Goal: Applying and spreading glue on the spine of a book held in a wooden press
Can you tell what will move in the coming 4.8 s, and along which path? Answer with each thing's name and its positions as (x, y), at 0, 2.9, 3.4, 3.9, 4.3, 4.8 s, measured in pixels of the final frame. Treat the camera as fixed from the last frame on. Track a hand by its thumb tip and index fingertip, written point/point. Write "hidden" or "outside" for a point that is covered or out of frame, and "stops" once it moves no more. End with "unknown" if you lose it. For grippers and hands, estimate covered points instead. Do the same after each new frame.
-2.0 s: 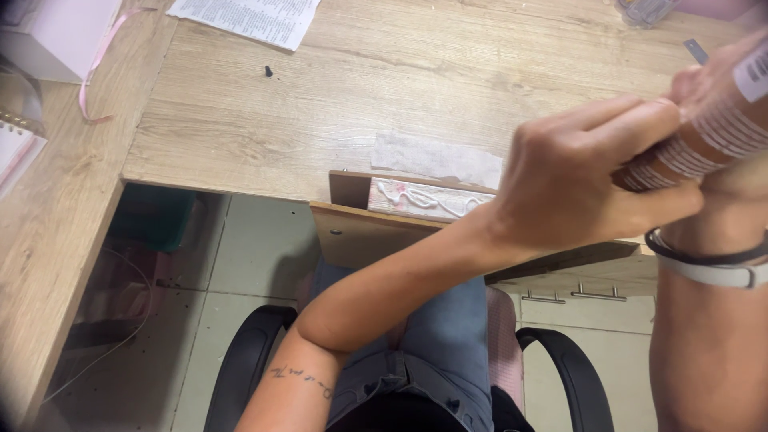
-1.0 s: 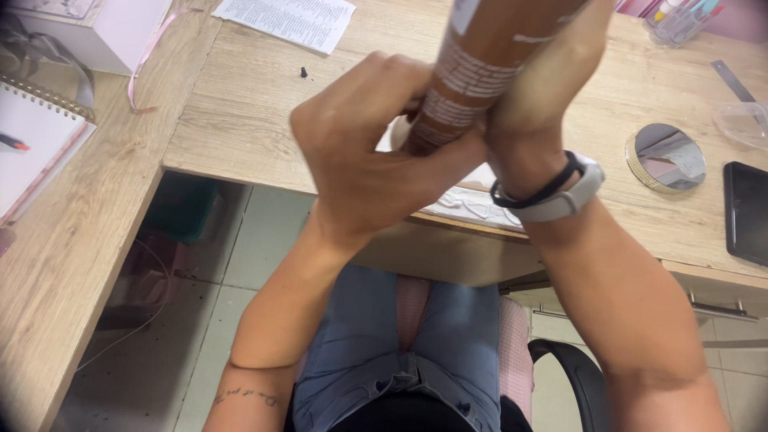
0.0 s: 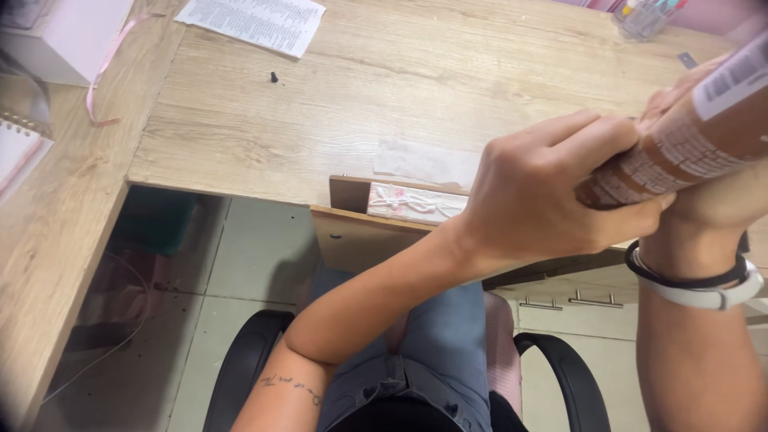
copper-colored glue bottle: (696, 134) (539, 96) (537, 96) (527, 85) stops
pink silicone brush: hidden hidden hidden outside (556, 34) (489, 180)
left hand: (649, 188)/(631, 148) outside unknown
right hand: (757, 102)/(704, 84) (521, 91)/(552, 62) (516, 91)/(548, 61) (505, 29)/outside (526, 48)/(511, 55) (438, 206)/(435, 187)

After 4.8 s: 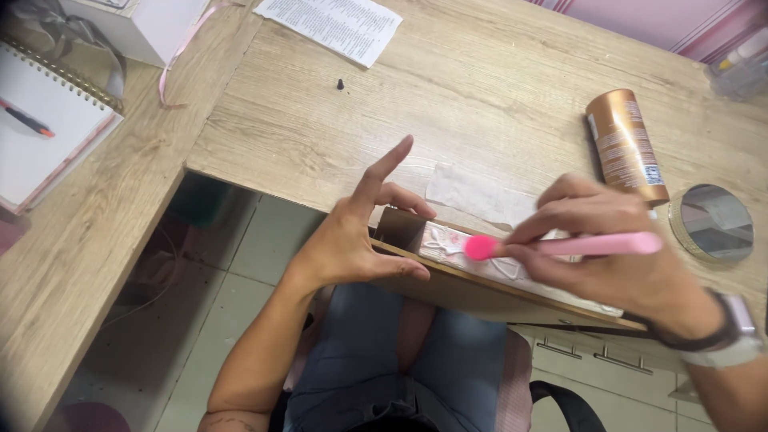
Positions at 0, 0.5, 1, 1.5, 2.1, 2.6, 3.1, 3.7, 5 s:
pink silicone brush: (570, 246) (547, 247) (522, 224) (519, 211) (528, 241) (506, 281) (477, 324) (480, 324) (418, 192)
left hand: (430, 279)/(406, 143) (430, 277)/(408, 149) (429, 277)/(404, 150) (426, 275)/(406, 156) (423, 275)/(398, 153) (420, 278)/(408, 179) (416, 276)/(401, 169) (416, 279)/(397, 168) (423, 280)/(384, 142)
right hand: (507, 260)/(508, 240) (505, 264)/(498, 248) (481, 247)/(472, 236) (477, 228)/(462, 224) (470, 237)/(479, 244) (454, 269)/(460, 267) (453, 284)/(455, 280) (444, 286)/(444, 281) (410, 231)/(432, 232)

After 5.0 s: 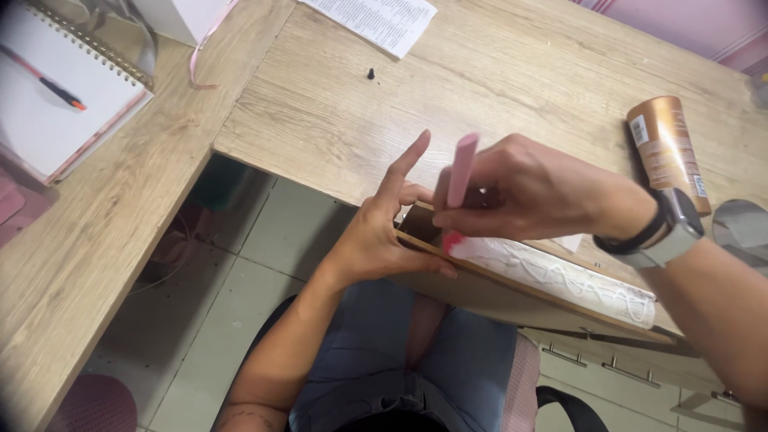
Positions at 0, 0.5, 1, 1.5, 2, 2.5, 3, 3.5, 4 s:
pink silicone brush: (458, 190) (551, 223) (558, 238) (575, 253) (626, 233) (609, 237) (589, 233) (576, 239) (620, 245)
right hand: (448, 228)/(470, 231) (508, 251)/(500, 243) (509, 262)/(500, 249) (538, 266)/(528, 262) (560, 256)/(546, 246) (545, 263)/(534, 265) (528, 264)/(515, 255) (524, 265)/(513, 266) (554, 277)/(563, 291)

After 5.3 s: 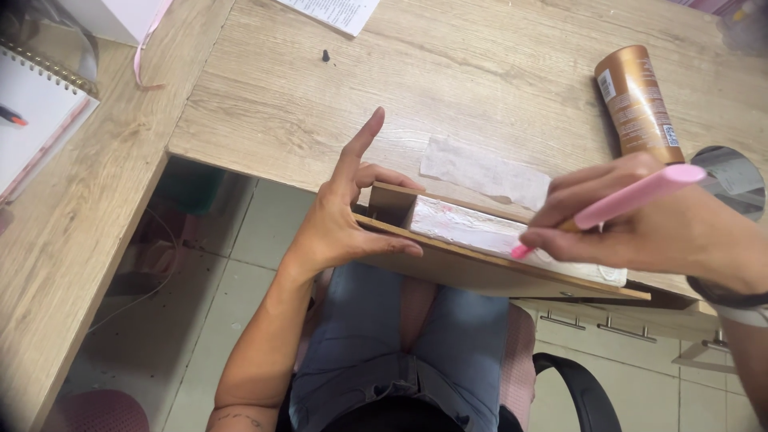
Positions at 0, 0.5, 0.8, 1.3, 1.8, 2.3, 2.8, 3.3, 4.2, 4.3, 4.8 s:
pink silicone brush: (606, 209) (596, 234) (523, 214) (508, 205) (498, 192) (505, 180) (497, 184) (517, 178) (593, 191) (587, 173) (523, 189)
right hand: (526, 254)/(517, 248) (521, 271)/(522, 268) (463, 243)/(438, 230) (450, 239)/(454, 241) (443, 233)/(430, 229) (445, 216)/(437, 220) (446, 212)/(437, 212) (459, 215)/(453, 219) (526, 231)/(536, 241) (505, 218)/(500, 218) (470, 216)/(454, 215)

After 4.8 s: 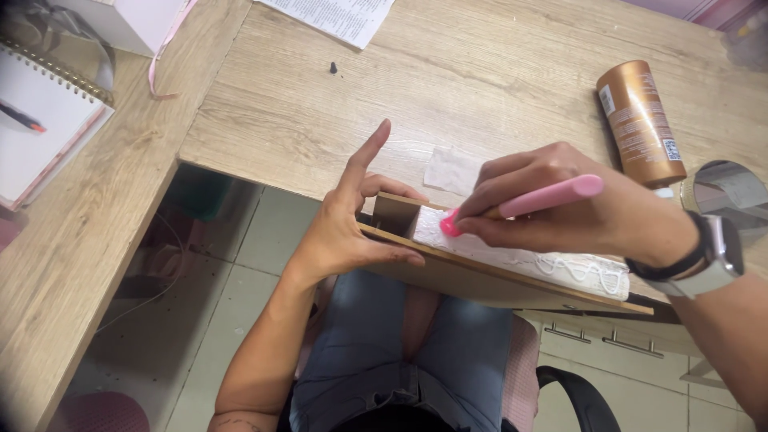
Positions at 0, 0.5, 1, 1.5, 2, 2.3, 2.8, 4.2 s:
pink silicone brush: (524, 204) (531, 193) (533, 183) (596, 213) (620, 306) (652, 276) (646, 334) (714, 274)
right hand: (472, 229)/(457, 227) (481, 226)/(471, 224) (469, 222)/(466, 224) (536, 246)/(533, 248) (546, 267)/(545, 271) (562, 243)/(551, 244) (555, 302)/(553, 283) (627, 298)/(616, 298)

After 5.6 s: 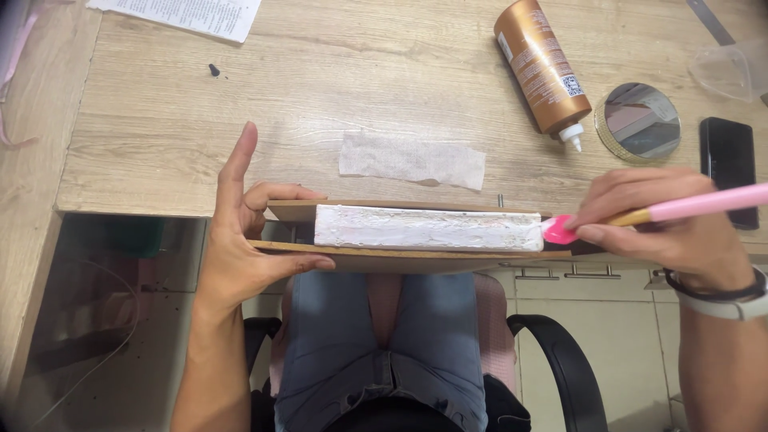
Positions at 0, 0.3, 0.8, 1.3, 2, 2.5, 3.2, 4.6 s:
pink silicone brush: (666, 211) (664, 228) (660, 212) (675, 195) (659, 198) (629, 256) (624, 218) (646, 217)
right hand: (574, 243)/(569, 230) (573, 252)/(564, 238) (573, 236)/(568, 226) (572, 220)/(572, 215) (559, 209)/(556, 197) (543, 251)/(533, 234) (532, 238)/(527, 226) (567, 236)/(567, 217)

